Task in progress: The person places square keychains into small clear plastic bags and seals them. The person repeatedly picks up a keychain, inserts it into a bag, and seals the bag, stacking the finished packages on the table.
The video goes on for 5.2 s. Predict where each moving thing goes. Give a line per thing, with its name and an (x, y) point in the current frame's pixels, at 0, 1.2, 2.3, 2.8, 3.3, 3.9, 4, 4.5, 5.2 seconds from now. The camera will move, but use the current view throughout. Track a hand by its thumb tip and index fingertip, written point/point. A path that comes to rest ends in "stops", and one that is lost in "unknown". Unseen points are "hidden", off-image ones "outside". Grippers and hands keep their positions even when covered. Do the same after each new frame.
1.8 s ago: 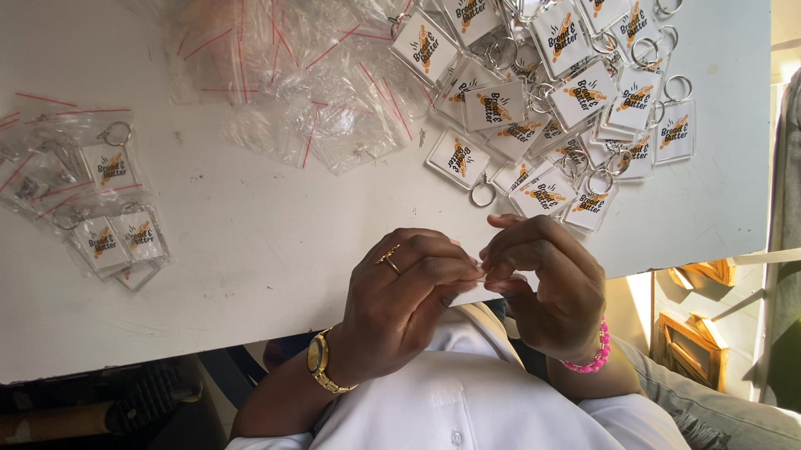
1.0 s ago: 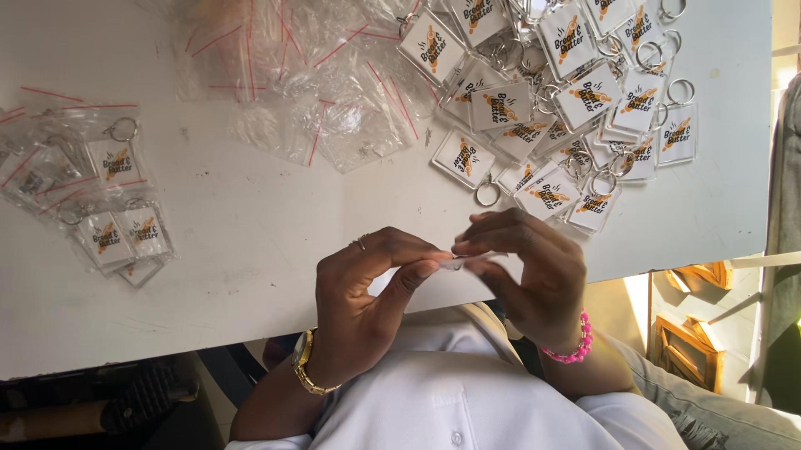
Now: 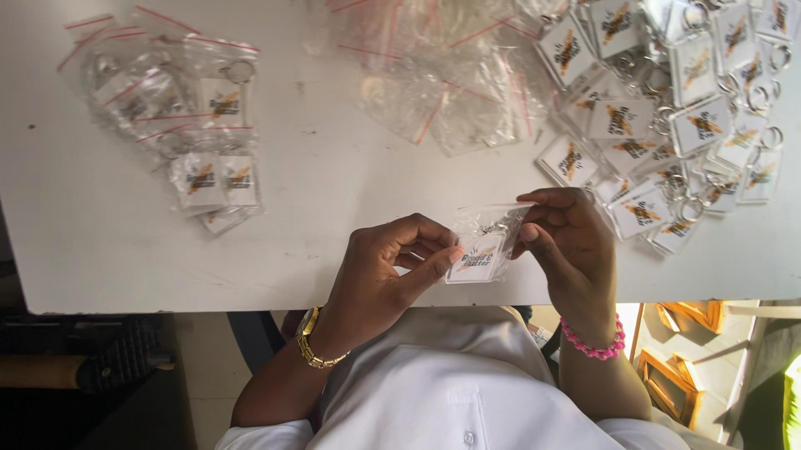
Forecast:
square keychain in clear zip bag: (482, 244) (275, 168) (249, 160) stops
small clear zip bag: hidden hidden hidden hidden (508, 114) (530, 165) (534, 176) (590, 191) (606, 192)
left hand: (454, 252)/(455, 249) (228, 189)/(150, 138) (221, 205)/(137, 156) (406, 199)/(369, 126) (493, 215)/(486, 143) (530, 209)/(535, 182) (543, 212)/(546, 198) (589, 228)/(594, 225) (607, 225)/(620, 220)
right hand: (528, 224)/(527, 197) (277, 193)/(266, 143) (289, 245)/(269, 229) (478, 175)/(473, 163) (518, 134)/(534, 132) (537, 187)/(551, 212) (541, 211)/(540, 216) (618, 245)/(614, 232) (628, 228)/(612, 223)

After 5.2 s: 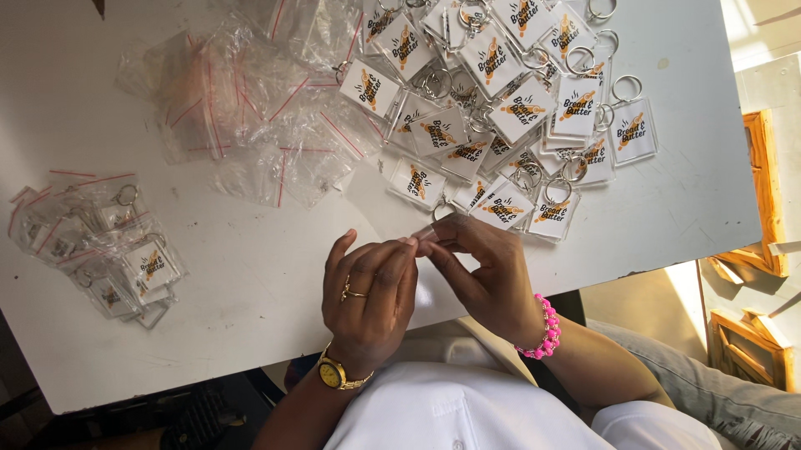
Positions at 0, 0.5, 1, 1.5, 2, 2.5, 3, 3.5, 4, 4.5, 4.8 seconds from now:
small clear zip bag: (394, 219) (376, 216) (362, 202) (363, 208) (361, 210) (355, 207) (353, 205) (367, 209) (369, 232) (364, 228) (372, 248)
square acrylic logo keychain: (438, 131) (438, 131) (435, 133) (547, 104) (431, 255) (436, 248) (419, 230) (387, 215) (388, 240) (385, 228) (392, 251)
left hand: (408, 249)/(410, 242) (376, 229)/(383, 235) (365, 225)/(367, 222) (368, 226)/(367, 227) (368, 226)/(371, 234) (370, 222)/(370, 228) (372, 221)/(371, 223) (369, 223)/(365, 224) (365, 237)/(359, 238) (361, 251)/(363, 252) (329, 250)/(359, 244)
right hand: (425, 247)/(419, 243) (423, 225)/(419, 214) (434, 140)/(436, 110) (516, 125)/(527, 102) (424, 233)/(439, 252) (427, 225)/(448, 252) (414, 218)/(427, 235) (399, 231)/(401, 218) (402, 252)/(410, 234) (389, 236)/(393, 217) (393, 241)/(403, 239)

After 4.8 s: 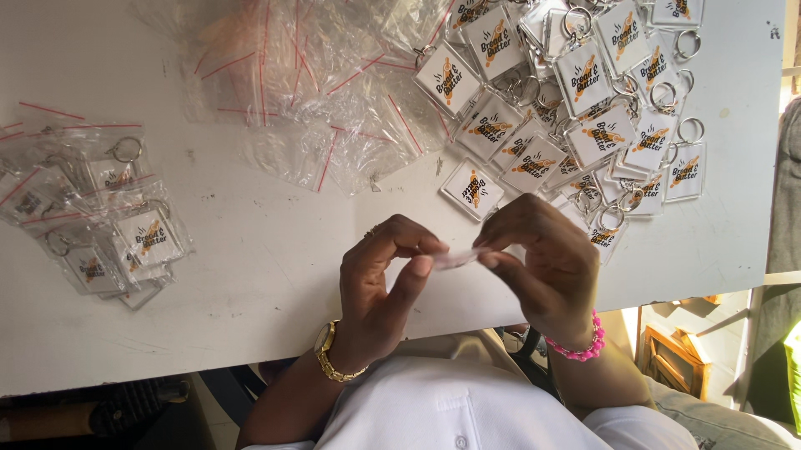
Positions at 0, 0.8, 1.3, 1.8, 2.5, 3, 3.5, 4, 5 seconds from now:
small clear zip bag: (456, 257) (457, 254) (456, 262) (458, 278) (427, 252) (325, 295) (261, 290) (116, 257) (80, 262)
square acrylic logo keychain: (456, 259) (457, 256) (456, 264) (457, 290) (423, 271) (326, 308) (260, 302) (122, 276) (83, 271)
left hand: (420, 258)/(439, 251) (436, 257)/(439, 256) (450, 260)/(451, 261) (428, 248)/(430, 260) (396, 321)/(385, 299) (286, 369)/(285, 377) (194, 337)/(197, 329) (69, 305)/(66, 299) (150, 290)/(135, 278)
right hand: (478, 253)/(484, 251) (477, 246)/(482, 247) (461, 260)/(465, 260) (483, 234)/(477, 241) (420, 289)/(426, 288) (309, 339)/(306, 313) (252, 336)/(252, 303) (236, 304)/(238, 279) (235, 296)/(236, 283)

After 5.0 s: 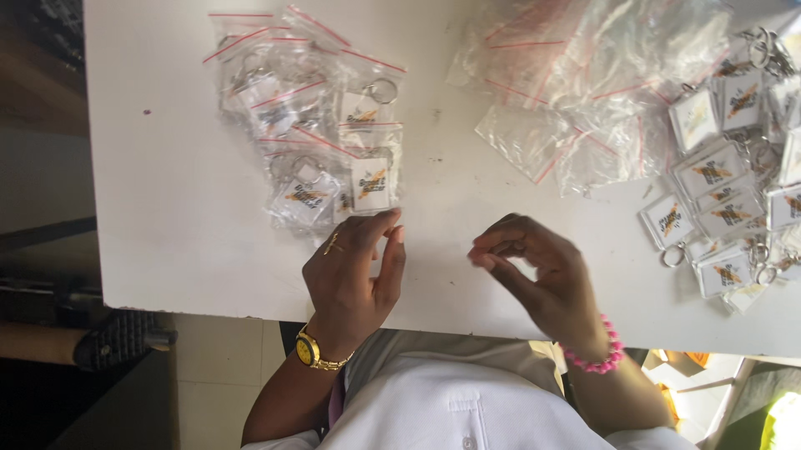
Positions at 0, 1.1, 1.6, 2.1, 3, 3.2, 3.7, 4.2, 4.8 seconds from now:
small clear zip bag: hidden (588, 254) (616, 284) (677, 289) (679, 259) (685, 259) (682, 275) (677, 226) (678, 220)
left hand: (394, 231)/(393, 216) (542, 288)/(549, 246) (603, 306)/(594, 306) (681, 326)/(686, 284) (685, 289)/(702, 271) (687, 288)/(704, 275) (679, 280)/(698, 278) (659, 246)/(686, 239) (659, 238)/(680, 234)
right hand: (480, 259)/(477, 247) (612, 255)/(596, 247) (641, 291)/(645, 277) (662, 320)/(681, 289) (690, 288)/(685, 283) (698, 282)/(695, 283) (697, 282)/(691, 286) (739, 285)/(754, 248) (737, 265)/(758, 252)

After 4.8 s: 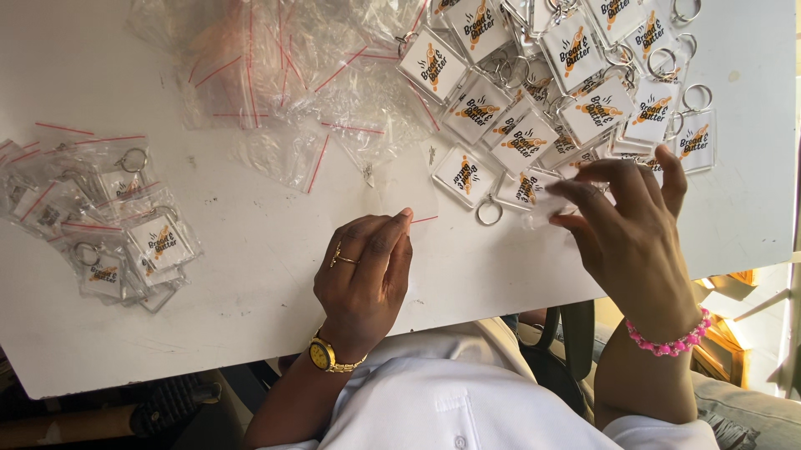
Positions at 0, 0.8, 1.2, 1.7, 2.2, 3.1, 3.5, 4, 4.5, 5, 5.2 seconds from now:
small clear zip bag: (404, 196) (405, 193) (403, 192) (406, 201) (399, 221) (398, 216) (413, 226) (426, 273) (445, 278) (423, 270) (435, 289)
square acrylic logo keychain: (551, 206) (532, 215) (539, 222) (490, 283) (456, 287) (466, 250) (419, 228) (429, 270) (447, 272) (424, 263) (441, 284)
left hand: (399, 219)/(405, 211) (403, 216)/(406, 215) (404, 217)/(405, 213) (413, 225)/(413, 227) (411, 245)/(416, 248) (422, 241)/(419, 243) (412, 243)/(412, 248) (420, 280)/(423, 284) (379, 302)/(394, 264) (402, 281)/(405, 284) (405, 291)/(411, 287)
right hand: (557, 205)/(555, 188) (542, 216)/(563, 187) (560, 214)/(575, 222) (511, 275)/(511, 258) (471, 286)/(492, 309) (475, 258)/(493, 291) (445, 278)/(470, 237) (454, 281)/(447, 263) (477, 265)/(483, 282) (461, 281)/(467, 276) (465, 277)/(469, 288)

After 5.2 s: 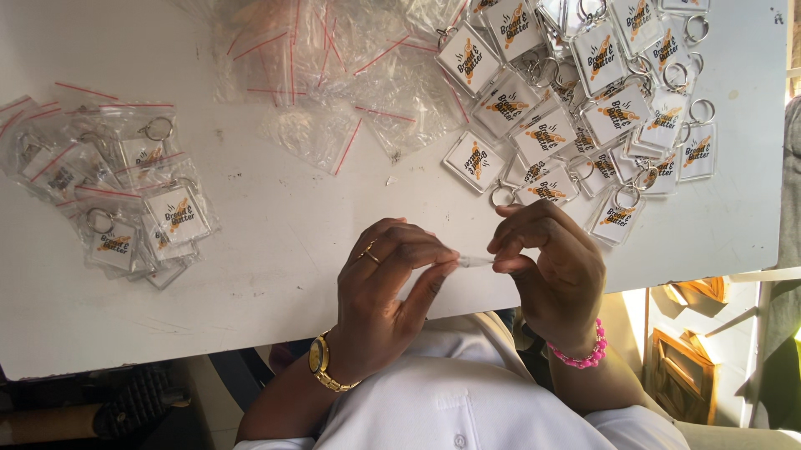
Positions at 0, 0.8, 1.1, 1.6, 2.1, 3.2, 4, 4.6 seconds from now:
small clear zip bag: (473, 260) (433, 292) (392, 313) (360, 290) (324, 228) (163, 208) stops
square acrylic logo keychain: (473, 260) (433, 291) (393, 311) (363, 292) (328, 240) (164, 218) stops
left hand: (445, 260)/(450, 257) (421, 302)/(410, 315) (389, 338)/(356, 350) (329, 309)/(322, 301) (154, 253)/(127, 248) (45, 251)/(12, 216) (22, 254)/outside (112, 268)/(76, 235)
right hand: (504, 248)/(502, 264) (461, 290)/(463, 300) (445, 296)/(436, 318) (377, 265)/(390, 258) (336, 249)/(337, 244) (188, 241)/(170, 204) (272, 73)/(252, 82) (274, 80)/(268, 61)

